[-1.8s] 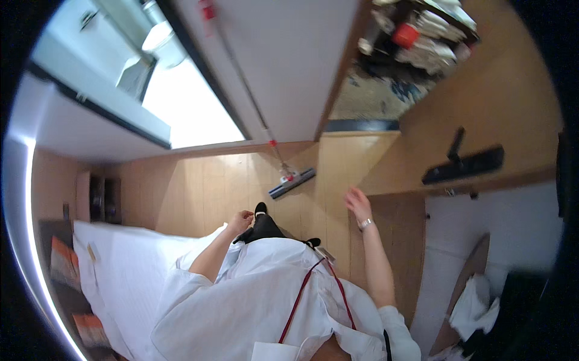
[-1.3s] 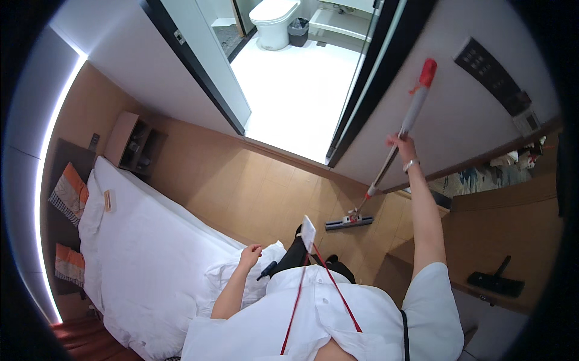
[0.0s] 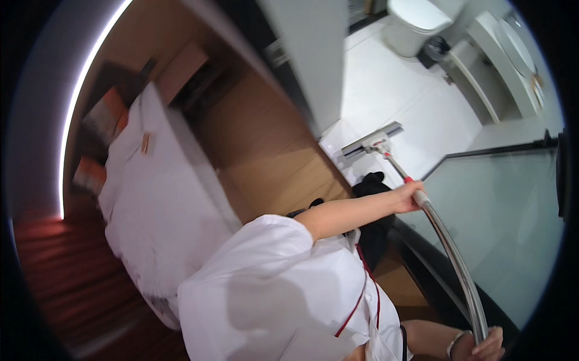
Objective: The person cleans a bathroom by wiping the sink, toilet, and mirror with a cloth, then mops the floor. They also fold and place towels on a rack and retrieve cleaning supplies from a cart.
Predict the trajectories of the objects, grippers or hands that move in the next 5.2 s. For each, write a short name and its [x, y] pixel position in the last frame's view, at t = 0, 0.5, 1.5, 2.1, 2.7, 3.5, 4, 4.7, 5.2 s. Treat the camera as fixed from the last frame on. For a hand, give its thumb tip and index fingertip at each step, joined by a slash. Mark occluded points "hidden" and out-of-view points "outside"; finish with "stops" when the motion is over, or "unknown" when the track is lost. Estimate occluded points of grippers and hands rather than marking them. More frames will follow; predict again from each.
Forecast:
sponge mop with red-trimmed metal pole: [420, 197] [451, 111] [422, 61] [441, 72] [442, 102] [437, 98] [419, 147] [382, 67] [447, 132]
left hand: [422, 189]/[421, 191] [434, 108]/[432, 109] [425, 75]/[426, 78] [440, 76]/[440, 75] [438, 113]/[439, 111] [442, 103]/[438, 104] [420, 159]/[418, 158] [374, 60]/[375, 59] [449, 153]/[446, 155]

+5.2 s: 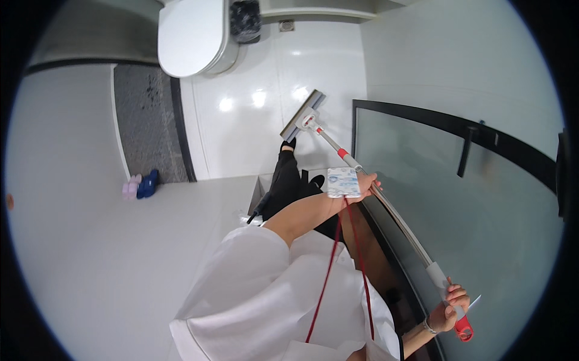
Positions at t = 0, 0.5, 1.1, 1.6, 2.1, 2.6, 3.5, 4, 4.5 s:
sponge mop with red-trimmed metal pole: [362, 173] [362, 152] [359, 252] [213, 186] [110, 160] [131, 190] [64, 118] [55, 117] [60, 127]
left hand: [375, 176]/[374, 179] [361, 155]/[361, 157] [354, 216]/[351, 218] [225, 142]/[223, 149] [128, 132]/[130, 137] [124, 177]/[127, 176] [62, 124]/[63, 122] [51, 131]/[53, 128] [53, 152]/[58, 143]
right hand: [453, 307]/[454, 302] [388, 283]/[392, 282] [403, 340]/[408, 335] [372, 311]/[374, 311] [71, 187]/[69, 183] unknown

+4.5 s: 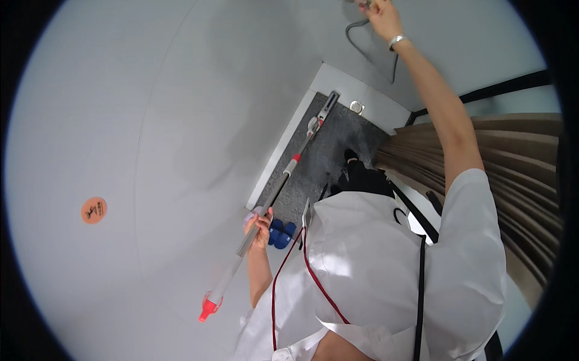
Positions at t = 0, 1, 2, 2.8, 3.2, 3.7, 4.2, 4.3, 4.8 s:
sponge mop with red-trimmed metal pole: [279, 188] [318, 188] [332, 230] [331, 235] [334, 235] [353, 226] [357, 219] [357, 220] [359, 227]
chrome handheld shower head: [369, 5] [362, 67] [323, 125] [321, 134] [318, 137] [293, 130] [285, 149] [284, 153] [285, 156]
left hand: [254, 217]/[267, 210] [322, 203]/[322, 205] [340, 262]/[338, 265] [335, 264]/[333, 267] [337, 265]/[335, 268] [353, 262]/[351, 265] [359, 261]/[356, 263] stops
right hand: [369, 11]/[373, 9] [365, 71]/[374, 77] [324, 109]/[329, 113] [325, 125]/[330, 128] [325, 129]/[331, 132] [296, 122]/[308, 116] [292, 141]/[303, 132] [292, 144]/[302, 137] [292, 145]/[302, 141]

